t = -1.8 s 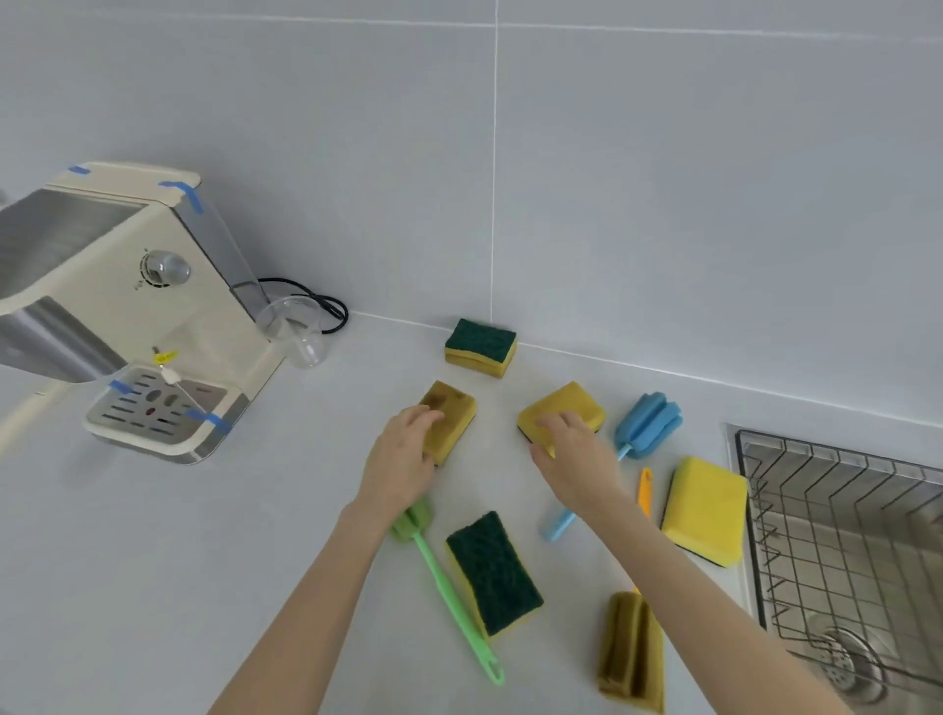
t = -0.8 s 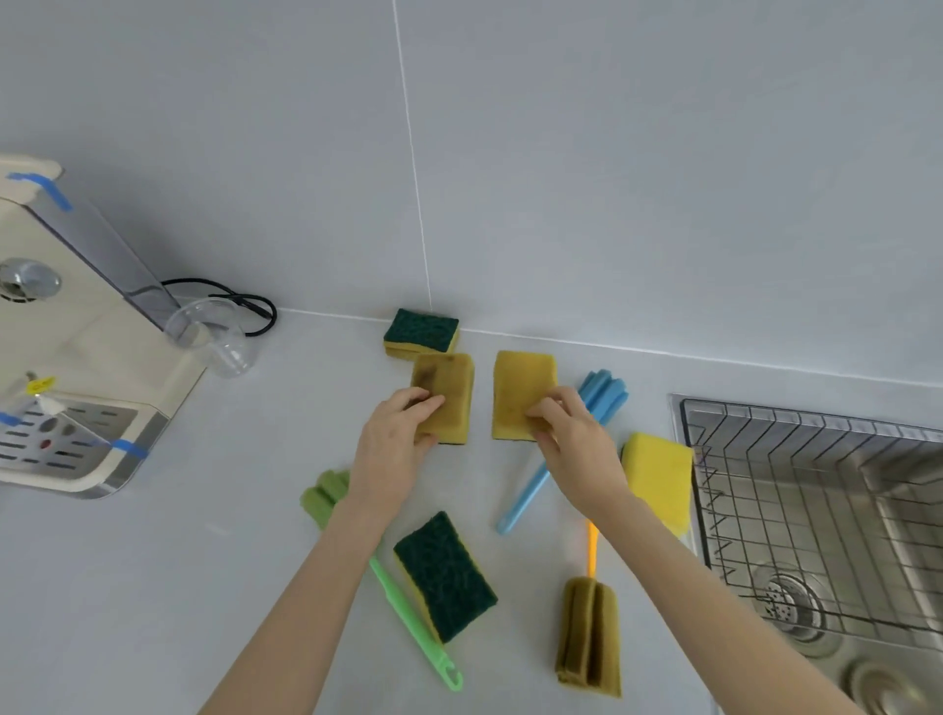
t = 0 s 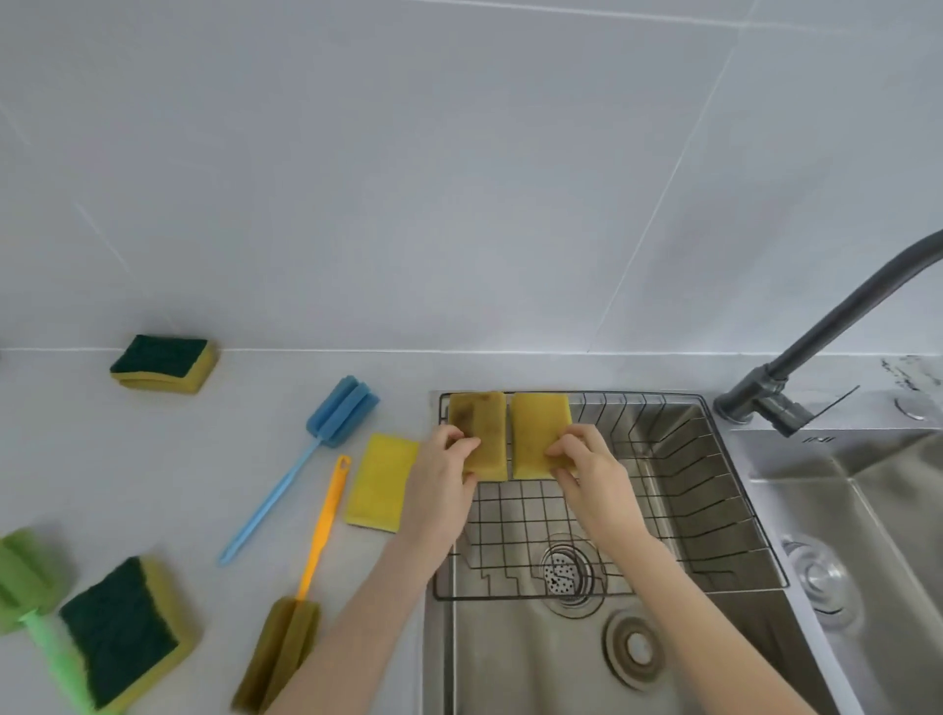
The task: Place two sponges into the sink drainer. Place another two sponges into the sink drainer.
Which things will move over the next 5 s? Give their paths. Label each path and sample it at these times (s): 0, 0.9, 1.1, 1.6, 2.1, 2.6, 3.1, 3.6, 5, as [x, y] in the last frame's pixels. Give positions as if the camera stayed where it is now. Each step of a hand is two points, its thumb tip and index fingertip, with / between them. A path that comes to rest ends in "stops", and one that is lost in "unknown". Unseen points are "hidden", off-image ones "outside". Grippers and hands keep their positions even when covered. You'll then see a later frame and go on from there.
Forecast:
yellow sponge with brown stain: [477, 435] [491, 456] [491, 455] [492, 465] stops
plain yellow sponge: [541, 433] [538, 456] [538, 453] [541, 465] stops
yellow sponge with green pad: [127, 631] [127, 631] [127, 631] [127, 631] [132, 616] [120, 498] [139, 494] [143, 488] [208, 456]
darkened sponge with green pad: [164, 363] [164, 363] [164, 363] [164, 363] [164, 363] [164, 363] [164, 363] [156, 363] [276, 424]
left hand: [475, 474]/[477, 435] [496, 484]/[496, 462] [503, 481]/[502, 442] [306, 501]/[305, 475] [167, 636]/[152, 576] [57, 472]/[76, 455] [149, 484]/[121, 460] [164, 502]/[120, 455] [194, 514]/[197, 481]
right hand: [560, 471]/[552, 458] [557, 491]/[543, 474] [557, 480]/[544, 457] [376, 503]/[363, 469] [185, 510]/[167, 490] [181, 441]/[168, 427] [173, 378]/[166, 363] [185, 360]/[177, 361] [300, 456]/[293, 435]

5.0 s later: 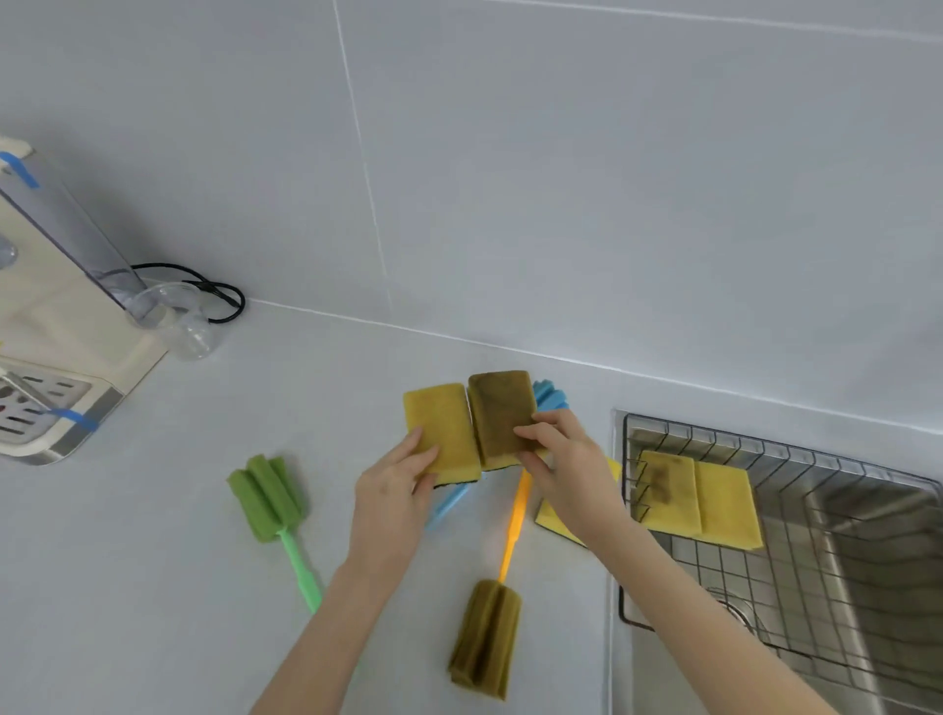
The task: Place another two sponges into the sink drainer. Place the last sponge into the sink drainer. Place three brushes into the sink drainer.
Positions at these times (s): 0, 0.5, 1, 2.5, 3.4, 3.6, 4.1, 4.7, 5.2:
yellow sponge with green pad: [442, 433] [689, 489] [687, 481] [678, 485] stops
darkened sponge with green pad: [502, 417] [761, 495] [745, 490] stops
bright yellow sponge: [567, 509] [567, 509] [567, 509] [567, 509] [686, 463] [807, 479] [812, 524] [780, 515] [795, 521]
left hand: [428, 484]/[434, 454] [677, 523]/[684, 496] [681, 505]/[685, 484] [401, 538]/[405, 511] [604, 524]/[611, 503] [697, 522]/[697, 500] [705, 524]/[699, 491] [698, 529]/[702, 488] [594, 551]/[576, 509]
right hand: [523, 453]/[517, 431] [778, 538]/[775, 514] [759, 525]/[755, 505] [519, 543]/[491, 521] [687, 509]/[675, 487] [812, 527]/[801, 503] [826, 591]/[804, 560] [791, 590]/[779, 550] [716, 499]/[710, 479]

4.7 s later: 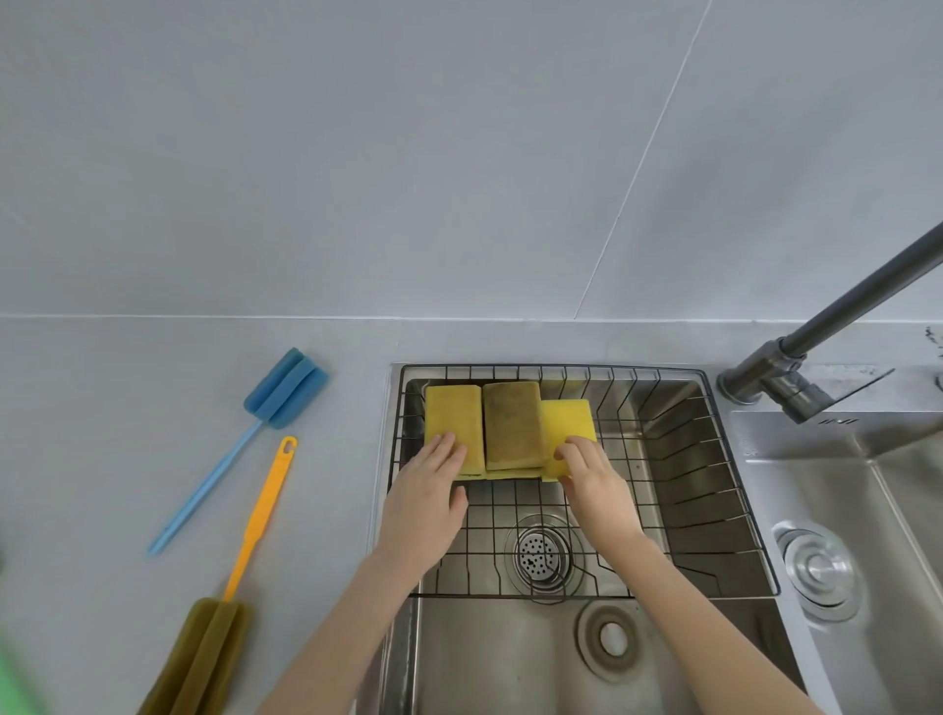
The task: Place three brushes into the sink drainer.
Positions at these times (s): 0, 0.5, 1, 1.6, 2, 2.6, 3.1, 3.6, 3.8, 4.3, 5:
orange-handled sponge brush: [233, 590] [233, 590] [231, 586] [432, 488] [535, 501] [517, 512] [508, 512] [526, 512] stops
blue sponge brush: [248, 438] [248, 438] [248, 438] [248, 438] [248, 438] [248, 438] [248, 438] [248, 438] [248, 438] [271, 437] [452, 486]
left hand: [461, 475]/[466, 431] [305, 539]/[288, 495] [223, 671]/[192, 647] [359, 527]/[363, 481] [478, 512]/[488, 473] [468, 516]/[475, 491] [451, 527]/[455, 488] [214, 535]/[214, 487] [167, 504]/[163, 452] [176, 506]/[194, 486] [335, 529]/[356, 497]
right hand: [576, 505]/[559, 471] [450, 446]/[452, 424] [269, 519]/[234, 517] [494, 517]/[471, 505] [589, 540]/[580, 530] [548, 512]/[539, 503] [508, 499]/[503, 492] [286, 491]/[265, 451] [270, 429]/[231, 387] [297, 406]/[267, 391] [478, 505]/[466, 467]

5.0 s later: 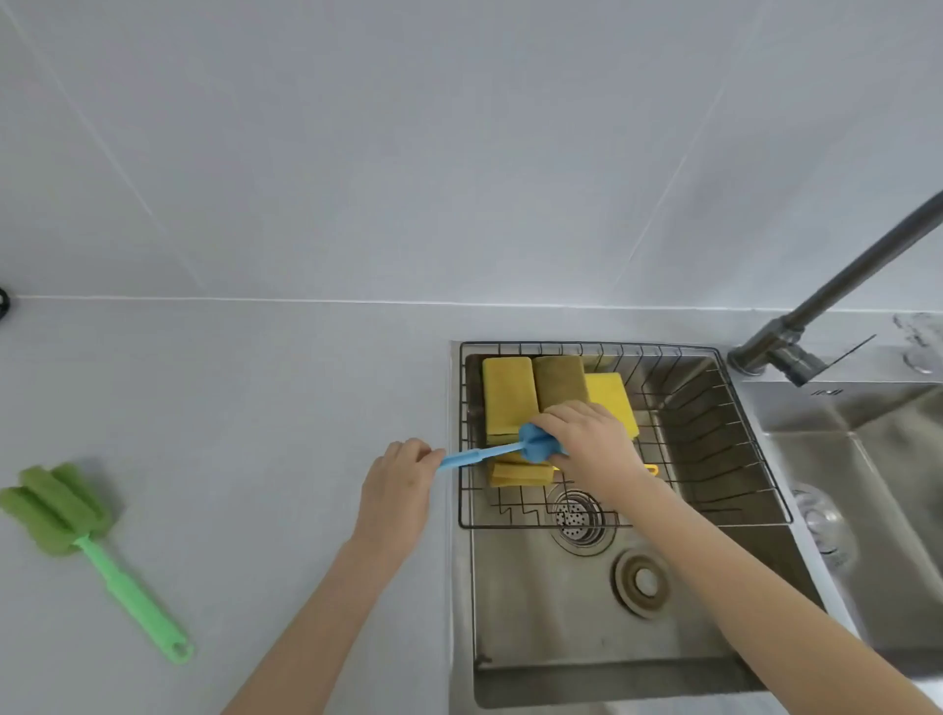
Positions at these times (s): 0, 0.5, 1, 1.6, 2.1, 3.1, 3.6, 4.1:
blue sponge brush: [505, 448] [632, 454] [622, 457] [620, 449] [632, 445] stops
green sponge brush: [91, 550] [91, 550] [91, 550] [91, 550] [91, 550] [122, 544] [373, 470] [614, 405]
left hand: [427, 471]/[441, 445] [583, 457]/[592, 434] [573, 460]/[586, 440] [588, 455]/[594, 435] [372, 500]/[372, 466] [88, 532]/[76, 501] [347, 467]/[341, 437] [580, 487]/[575, 443]
right hand: [543, 452]/[531, 421] [679, 463]/[672, 432] [668, 460]/[659, 432] [653, 455]/[641, 403] [414, 482]/[398, 445] [131, 570]/[156, 563] [394, 493]/[398, 479] [579, 448]/[585, 439]

